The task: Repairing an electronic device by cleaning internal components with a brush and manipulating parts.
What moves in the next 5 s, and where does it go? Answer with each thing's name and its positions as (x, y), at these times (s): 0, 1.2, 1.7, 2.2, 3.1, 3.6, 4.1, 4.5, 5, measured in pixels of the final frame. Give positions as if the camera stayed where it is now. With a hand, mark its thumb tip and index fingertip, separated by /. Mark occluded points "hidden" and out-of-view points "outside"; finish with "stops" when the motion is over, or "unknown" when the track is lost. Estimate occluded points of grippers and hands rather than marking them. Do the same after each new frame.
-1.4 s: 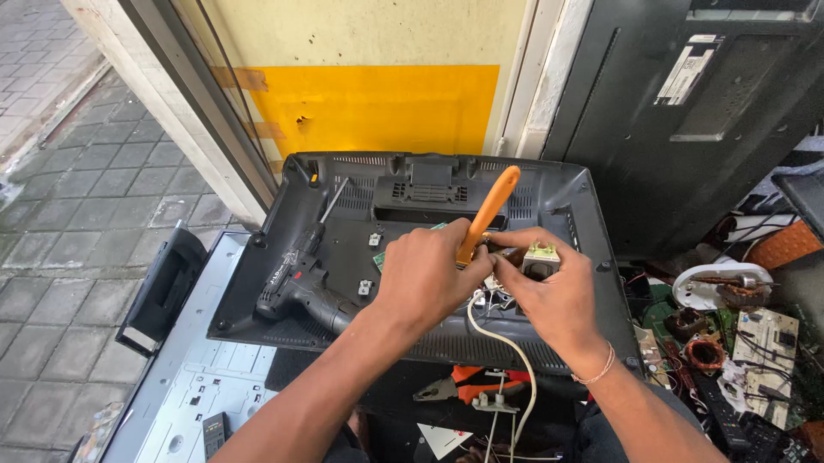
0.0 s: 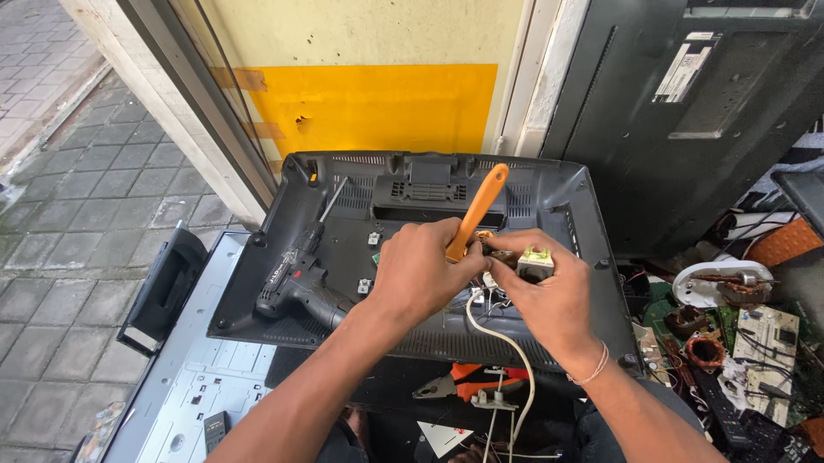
orange-handled paintbrush: (461, 240) (450, 240) (458, 242) (460, 243) (459, 244) (440, 234) (446, 237) (456, 244) (453, 243)
left hand: (475, 249)/(462, 257) (477, 242)/(473, 247) (470, 248)/(458, 253) (475, 252)/(463, 252) (476, 251)/(466, 251) (459, 230)/(458, 237) (472, 237)/(471, 238) (482, 249)/(478, 245) (476, 246)/(467, 248)

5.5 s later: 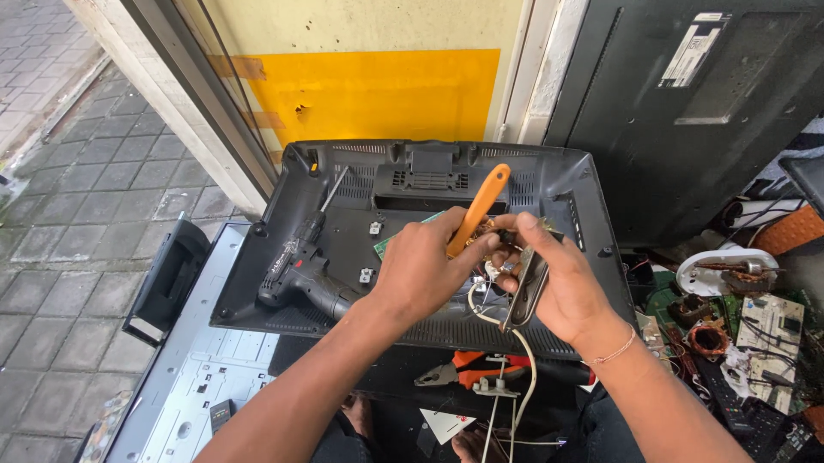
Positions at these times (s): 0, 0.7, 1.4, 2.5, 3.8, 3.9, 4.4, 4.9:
orange-handled paintbrush: (462, 235) (483, 270) (489, 262) (475, 243) (443, 194) (437, 189) (466, 220) (413, 242)
oblong black TV speaker: (527, 278) (514, 263) (510, 252) (504, 251) (497, 247) (495, 248) (506, 240) (517, 240)
left hand: (488, 245)/(473, 237) (503, 269)/(501, 266) (498, 271)/(498, 260) (499, 249)/(490, 247) (456, 172)/(452, 197) (450, 168)/(449, 180) (486, 213)/(468, 234) (429, 235)/(411, 251)
right hand: (522, 219)/(495, 224) (568, 198)/(506, 215) (574, 190)/(496, 202) (524, 224)/(508, 209) (516, 228)/(501, 206) (512, 229)/(500, 209) (522, 220)/(514, 199) (531, 214)/(517, 201)

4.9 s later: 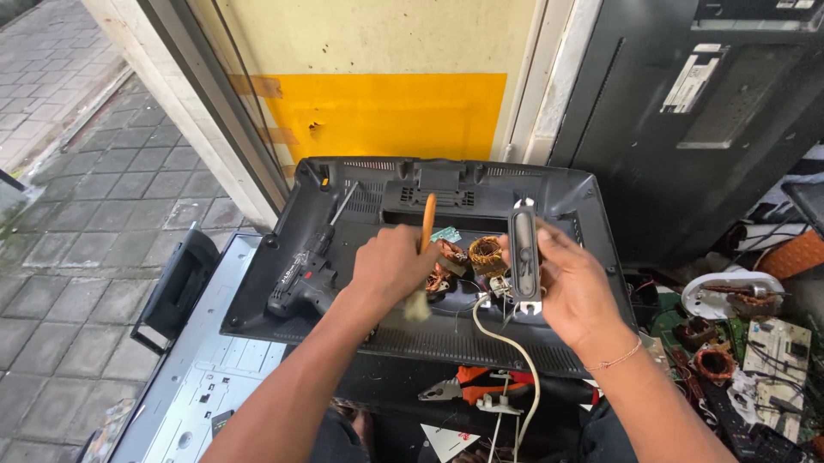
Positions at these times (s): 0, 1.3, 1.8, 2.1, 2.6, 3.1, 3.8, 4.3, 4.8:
orange-handled paintbrush: (424, 255) (402, 261) stops
oblong black TV speaker: (525, 256) (538, 270) (539, 263) (545, 271) (538, 248) (547, 244) (541, 245) stops
right hand: (539, 230)/(526, 217) (532, 265)/(522, 239) (531, 261)/(523, 235) (538, 260)/(531, 239) (565, 236)/(534, 220) (568, 234)/(543, 215) (562, 239)/(541, 216) (557, 236)/(537, 213) (560, 233)/(539, 212)

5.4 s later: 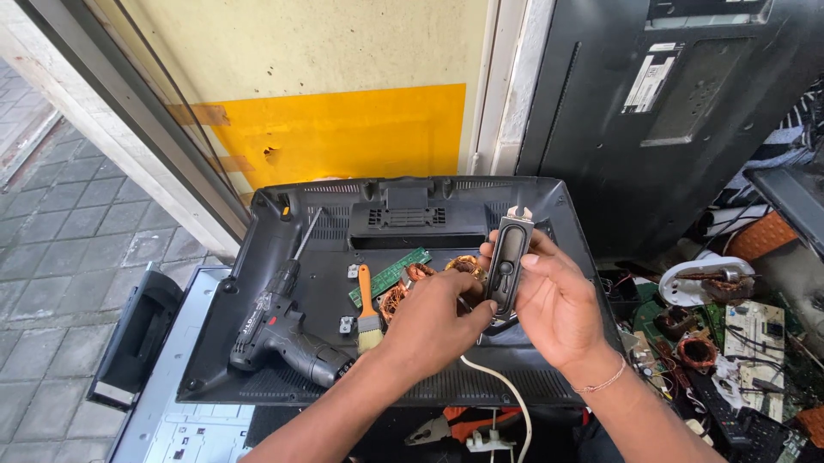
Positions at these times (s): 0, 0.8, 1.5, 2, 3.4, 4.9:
oblong black TV speaker: (506, 268) (500, 275) (491, 278) stops
left hand: (491, 309)/(487, 300) (489, 305)/(478, 315) (485, 297)/(470, 324) (482, 293)/(461, 288) (482, 288)/(471, 285) (485, 287)/(472, 282)
right hand: (524, 263)/(506, 228) (514, 268)/(496, 232) (504, 273)/(484, 237) (501, 271)/(488, 237) (495, 268)/(487, 236) (495, 267)/(485, 238)

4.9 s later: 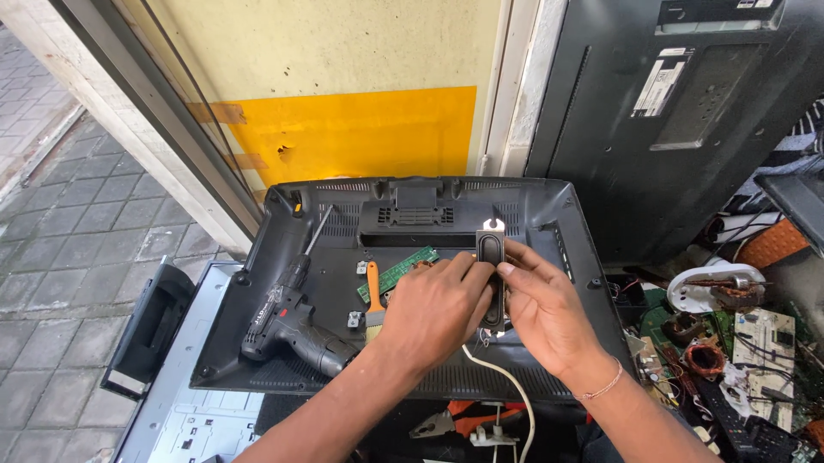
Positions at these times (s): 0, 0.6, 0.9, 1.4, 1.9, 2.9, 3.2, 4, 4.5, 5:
left hand: (491, 284)/(479, 280) (490, 287)/(477, 281) (490, 287)/(478, 281) (490, 286)/(477, 278) (489, 287)/(479, 278) (489, 288)/(479, 278) (489, 287)/(478, 283) (488, 288)/(477, 281) (487, 288)/(476, 282) (478, 298)/(474, 284)

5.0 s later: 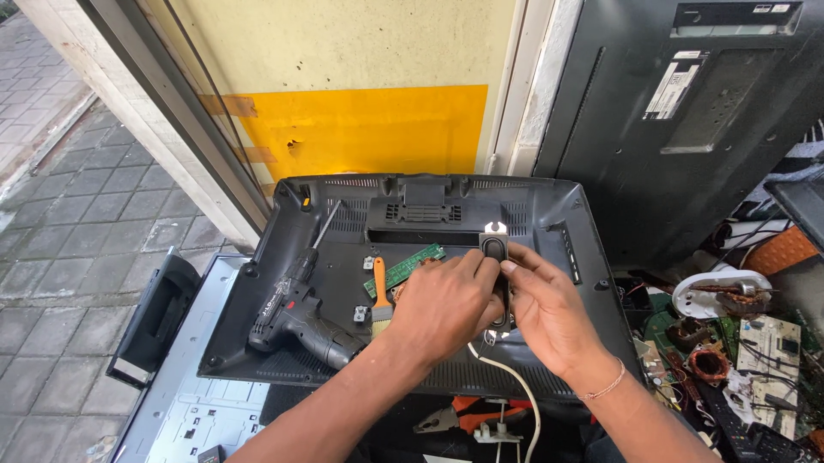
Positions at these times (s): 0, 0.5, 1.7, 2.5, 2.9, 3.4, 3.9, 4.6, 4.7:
left hand: (486, 295)/(483, 281) (489, 286)/(482, 276) (489, 256)/(489, 243) (487, 252)/(478, 254) (489, 255)/(484, 257) (487, 259)/(485, 258) (483, 258)/(485, 255) (481, 266)/(478, 262) (482, 265)/(477, 262)
right hand: (505, 263)/(494, 238) (511, 261)/(499, 240) (512, 258)/(499, 239) (502, 270)/(498, 246) (499, 271)/(497, 246) (495, 271)/(493, 246) (496, 272)/(494, 247) (491, 278)/(488, 250) (490, 277)/(487, 250)

